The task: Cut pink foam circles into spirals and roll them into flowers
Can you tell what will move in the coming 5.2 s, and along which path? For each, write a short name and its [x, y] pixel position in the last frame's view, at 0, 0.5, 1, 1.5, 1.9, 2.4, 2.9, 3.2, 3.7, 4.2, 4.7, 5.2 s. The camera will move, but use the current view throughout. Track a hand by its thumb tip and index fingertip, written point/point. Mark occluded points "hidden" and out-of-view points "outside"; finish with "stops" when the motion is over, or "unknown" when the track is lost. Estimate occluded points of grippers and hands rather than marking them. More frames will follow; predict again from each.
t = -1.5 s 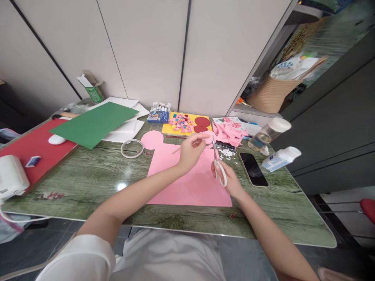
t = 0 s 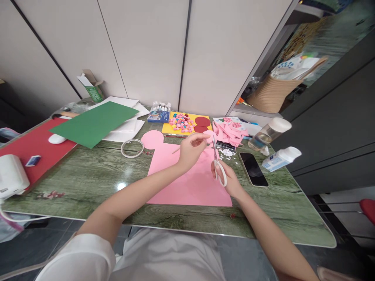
left hand: [207, 141]/[209, 138] [207, 140]/[209, 134] [206, 143]/[211, 137] [205, 140]/[209, 135] [207, 141]/[209, 133] [206, 142]/[209, 136] [204, 138]/[207, 133] [206, 137]/[207, 130] [209, 142]/[211, 134] [206, 139]/[209, 133] [204, 136]/[207, 133] [209, 140]/[211, 134]

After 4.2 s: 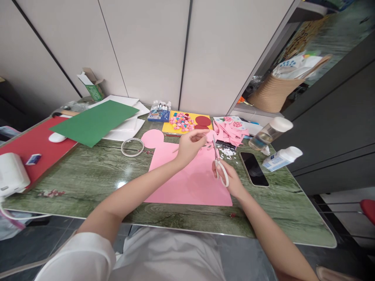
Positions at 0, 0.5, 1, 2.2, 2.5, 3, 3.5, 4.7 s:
white-handled scissors: [218, 161] [216, 161] [218, 161] [215, 161] [217, 158] [217, 160] [210, 150] [210, 150]
pink foam circle cut into a spiral: [210, 137] [208, 137] [210, 137] [207, 137] [198, 136] [185, 146] [189, 153] [190, 149]
left hand: [207, 138]/[210, 132] [205, 135]/[207, 132] [209, 139]/[211, 133] [204, 136]/[209, 130] [193, 131]/[194, 127] [177, 145]/[179, 142] [183, 153]/[183, 152] [184, 155]/[191, 151]
right hand: [217, 165]/[216, 173] [215, 167]/[215, 174] [217, 165]/[215, 173] [213, 167]/[213, 174] [217, 165]/[213, 171] [217, 167]/[221, 169] [191, 160]/[191, 157] [192, 150]/[192, 151]

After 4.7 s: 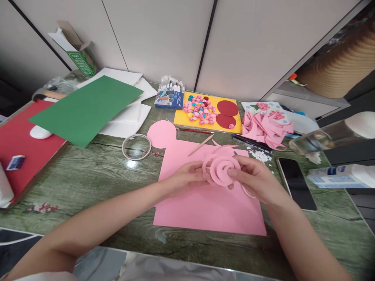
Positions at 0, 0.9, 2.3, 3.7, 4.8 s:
pink foam circle cut into a spiral: [222, 168] [209, 167] [212, 174] [215, 174] [208, 173]
left hand: [212, 177]/[219, 166] [203, 167]/[205, 164] [205, 172]/[204, 170] [205, 187]/[213, 188] [198, 160]/[203, 160]
right hand: [228, 174]/[224, 172] [228, 172]/[219, 172] [212, 174]/[213, 171] [232, 157]/[228, 159] [218, 167]/[213, 161]

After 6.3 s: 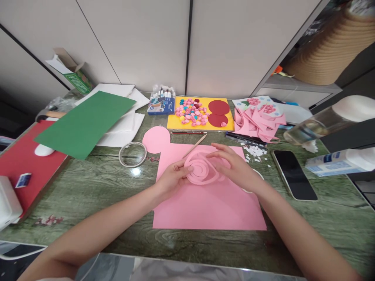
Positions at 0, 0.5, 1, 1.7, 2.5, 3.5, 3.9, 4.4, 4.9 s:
pink foam circle cut into a spiral: [201, 169] [205, 182] [202, 176] [212, 175] [208, 181] [216, 169] [210, 171] [200, 174] [212, 183]
left hand: [193, 168]/[197, 163] [201, 179]/[204, 175] [195, 170]/[200, 168] [192, 167]/[199, 165] [203, 186]/[207, 175] [186, 159]/[198, 158] [204, 183]/[209, 169] [197, 171]/[205, 170] [206, 210]/[214, 187]
right hand: [213, 164]/[208, 158] [206, 182]/[202, 171] [210, 172]/[211, 174] [223, 168]/[219, 174] [213, 172]/[216, 186] [216, 167]/[210, 148] [210, 169]/[206, 152] [216, 180]/[202, 177] [202, 186]/[194, 186]

